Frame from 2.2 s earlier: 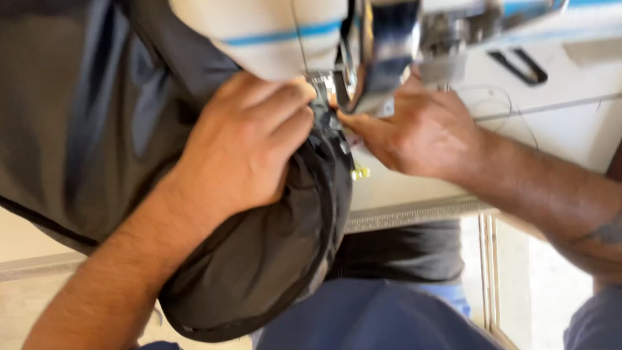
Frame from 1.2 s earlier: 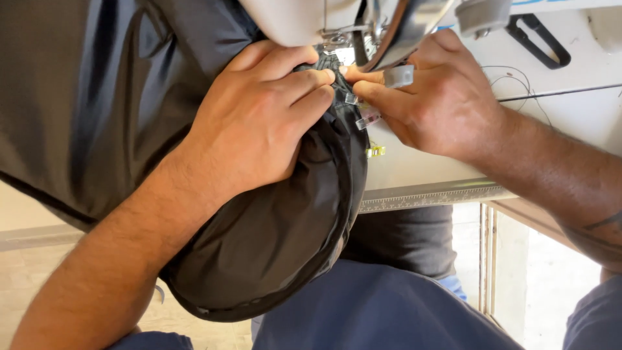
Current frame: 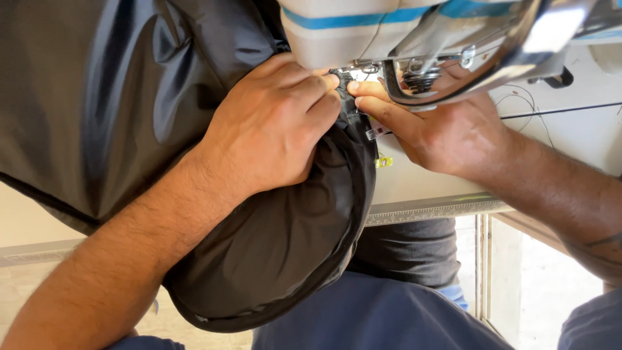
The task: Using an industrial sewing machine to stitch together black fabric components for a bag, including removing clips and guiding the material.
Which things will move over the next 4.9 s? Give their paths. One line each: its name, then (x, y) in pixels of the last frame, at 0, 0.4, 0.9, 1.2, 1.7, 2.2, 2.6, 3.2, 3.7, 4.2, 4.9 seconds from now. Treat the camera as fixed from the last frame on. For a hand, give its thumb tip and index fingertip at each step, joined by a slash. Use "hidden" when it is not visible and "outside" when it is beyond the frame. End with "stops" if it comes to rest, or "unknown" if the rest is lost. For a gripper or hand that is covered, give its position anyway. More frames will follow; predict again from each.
black fabric bag: (185, 146) (185, 138) (195, 129) (196, 129) (189, 139) (183, 140) (182, 139) (184, 142) (162, 106) (151, 95) (171, 96)
clear sewing clip: (353, 117) (353, 117) (360, 102) (353, 102) hidden hidden hidden hidden hidden hidden hidden
clear and red sewing clip: (376, 131) (376, 131) (376, 131) (376, 131) (376, 131) (376, 131) (367, 126) (353, 118) hidden hidden hidden
left hand: (310, 119)/(320, 111) (302, 107)/(302, 109) (297, 107)/(338, 91) (293, 106)/(336, 89) (304, 106)/(329, 95) (312, 105)/(322, 94) (313, 100)/(314, 96) (279, 93)/(321, 79) (382, 289)/(396, 209) (338, 141)/(334, 130) (293, 140)/(329, 117)
right hand: (368, 111)/(355, 93) (372, 106)/(352, 92) (383, 119)/(381, 106) (378, 124)/(362, 81) (391, 117)/(359, 100) (379, 119)/(358, 99) (381, 113)/(352, 97) (379, 130)/(355, 117) (376, 120)/(361, 107) (378, 122)/(353, 110) (401, 91)/(392, 106)

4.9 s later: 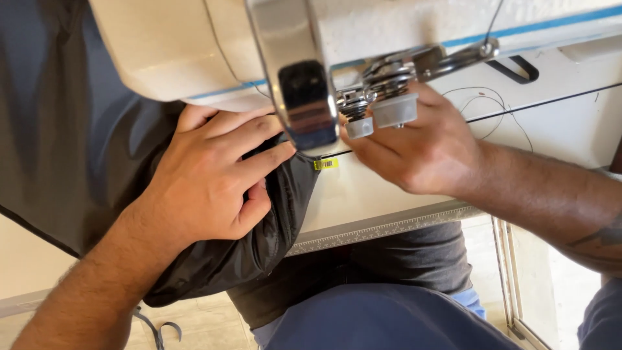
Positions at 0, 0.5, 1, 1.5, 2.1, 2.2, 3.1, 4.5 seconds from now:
black fabric bag: (126, 156) (114, 163) (126, 159) (116, 164) (113, 163) (115, 160) (114, 147) (76, 147)
left hand: (255, 176)/(287, 150) (256, 180)/(286, 152) (251, 176)/(284, 150) (257, 180)/(283, 150) (261, 181)/(290, 148) (259, 177)/(289, 145) (258, 153)/(290, 127) (236, 247)/(259, 197)
right hand: (353, 116)/(347, 131) (330, 153)/(311, 141) (346, 146)/(319, 125) (334, 154)/(318, 138) (333, 154)/(312, 137) (333, 150)/(308, 133) (326, 158)/(311, 139) (312, 225)/(304, 196)

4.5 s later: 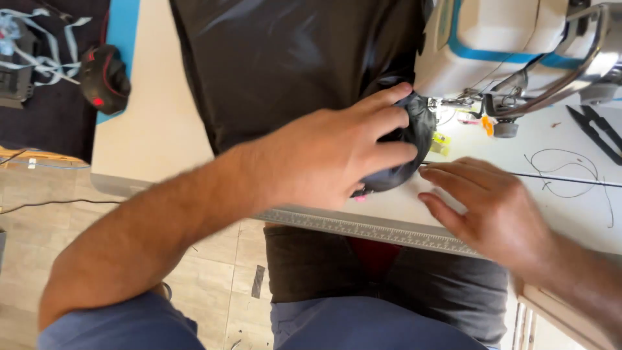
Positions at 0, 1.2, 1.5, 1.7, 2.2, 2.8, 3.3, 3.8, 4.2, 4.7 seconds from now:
black fabric bag: (306, 78) (298, 64) (301, 66) (296, 67) (294, 57) (296, 65) (307, 70) (303, 73) (301, 79) (300, 83)
yellow sewing clip: (440, 143) (440, 143) (440, 143) (440, 143) (440, 143) (436, 138) (467, 146) hidden hidden hidden
left hand: (360, 191)/(405, 155) (373, 185)/(399, 147) (386, 190)/(405, 158) (385, 165)/(387, 140) (363, 163)/(371, 147) (369, 175)/(407, 146) stops
right hand: (421, 198)/(424, 174) (383, 152)/(384, 135) (388, 157)/(394, 156) (398, 158)/(391, 145) (396, 183)/(388, 181) (445, 162)/(445, 160) (477, 151)/(477, 157) (433, 161)/(432, 149) (439, 162)/(430, 151) (426, 170)/(425, 148)

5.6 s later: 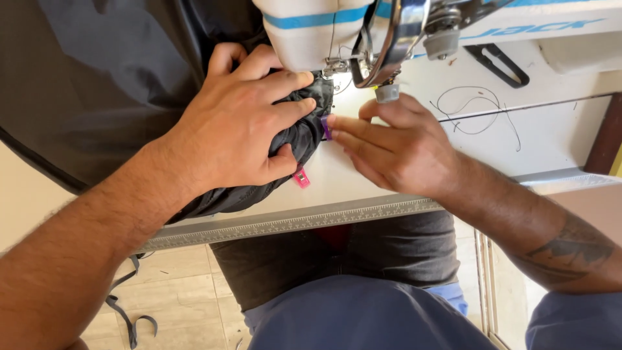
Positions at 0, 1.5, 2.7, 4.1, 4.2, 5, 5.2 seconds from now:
purple sewing clip: (327, 127) (372, 87) stops
left hand: (292, 146)/(306, 105) (294, 139)/(307, 101) (271, 126)/(300, 93) (280, 131)/(309, 90) (287, 139)/(309, 89) (276, 121)/(299, 111) (273, 117)/(300, 108)
right hand: (338, 143)/(335, 133) (332, 136)/(327, 120) (339, 140)/(337, 133) (324, 141)/(315, 119) (330, 137)/(317, 118) (346, 131)/(320, 120) (338, 138)/(326, 125)

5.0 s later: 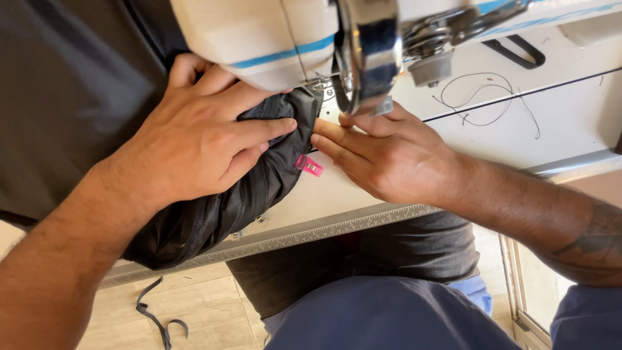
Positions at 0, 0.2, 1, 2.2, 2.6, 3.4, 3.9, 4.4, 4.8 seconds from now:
black fabric bag: (126, 117) (130, 119) (146, 158) (152, 158) (149, 156) (161, 171) (155, 164) (143, 159) (111, 157)
pink sewing clip: (310, 165) (310, 165) (310, 165) (310, 165) (310, 165) (310, 165) (332, 139) stops
left hand: (269, 139)/(292, 125) (265, 134)/(293, 121) (283, 144)/(306, 129) (286, 152)/(296, 132) (287, 154)/(299, 132) (299, 148)/(303, 118) (284, 146)/(313, 111) (295, 147)/(312, 102) (223, 213)/(282, 199)
right hand: (345, 137)/(317, 130) (336, 151)/(322, 138) (343, 155)/(322, 143) (338, 139)/(324, 127) (339, 136)/(326, 124) (349, 120)/(324, 108) (351, 144)/(333, 135) (328, 181)/(327, 161) (324, 205)/(293, 176)

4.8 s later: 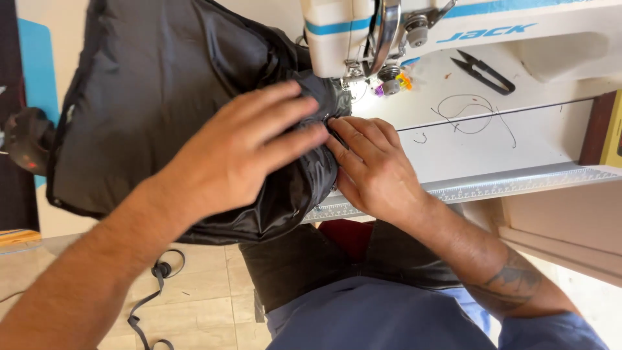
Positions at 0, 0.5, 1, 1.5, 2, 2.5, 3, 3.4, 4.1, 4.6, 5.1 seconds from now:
black fabric bag: (190, 122) (189, 112) (189, 112) (198, 101) (197, 95) (202, 133) (199, 136) (201, 142) (205, 145) (207, 146) (212, 151)
pink sewing clip: (354, 129) (354, 133) (354, 133) (354, 133) (354, 133) (354, 133) (354, 133) (358, 129) (396, 96) stops
left hand: (276, 143)/(321, 128) (326, 299)/(332, 284) (334, 279)/(344, 252) (312, 169)/(303, 174) (282, 126)/(300, 140) (297, 156)/(337, 140) (295, 189)/(328, 148) (303, 186)/(341, 137) (298, 178)/(337, 135) (299, 180)/(337, 134) (304, 180)/(345, 137)
right hand: (342, 161)/(324, 133) (378, 184)/(374, 165) (381, 200)/(376, 195) (376, 187)/(360, 164) (334, 142)/(331, 156) (349, 156)/(360, 168) (364, 158)/(366, 169) (375, 140)/(366, 131) (383, 139)/(378, 131) (363, 147)/(354, 132) (372, 143)/(368, 136)

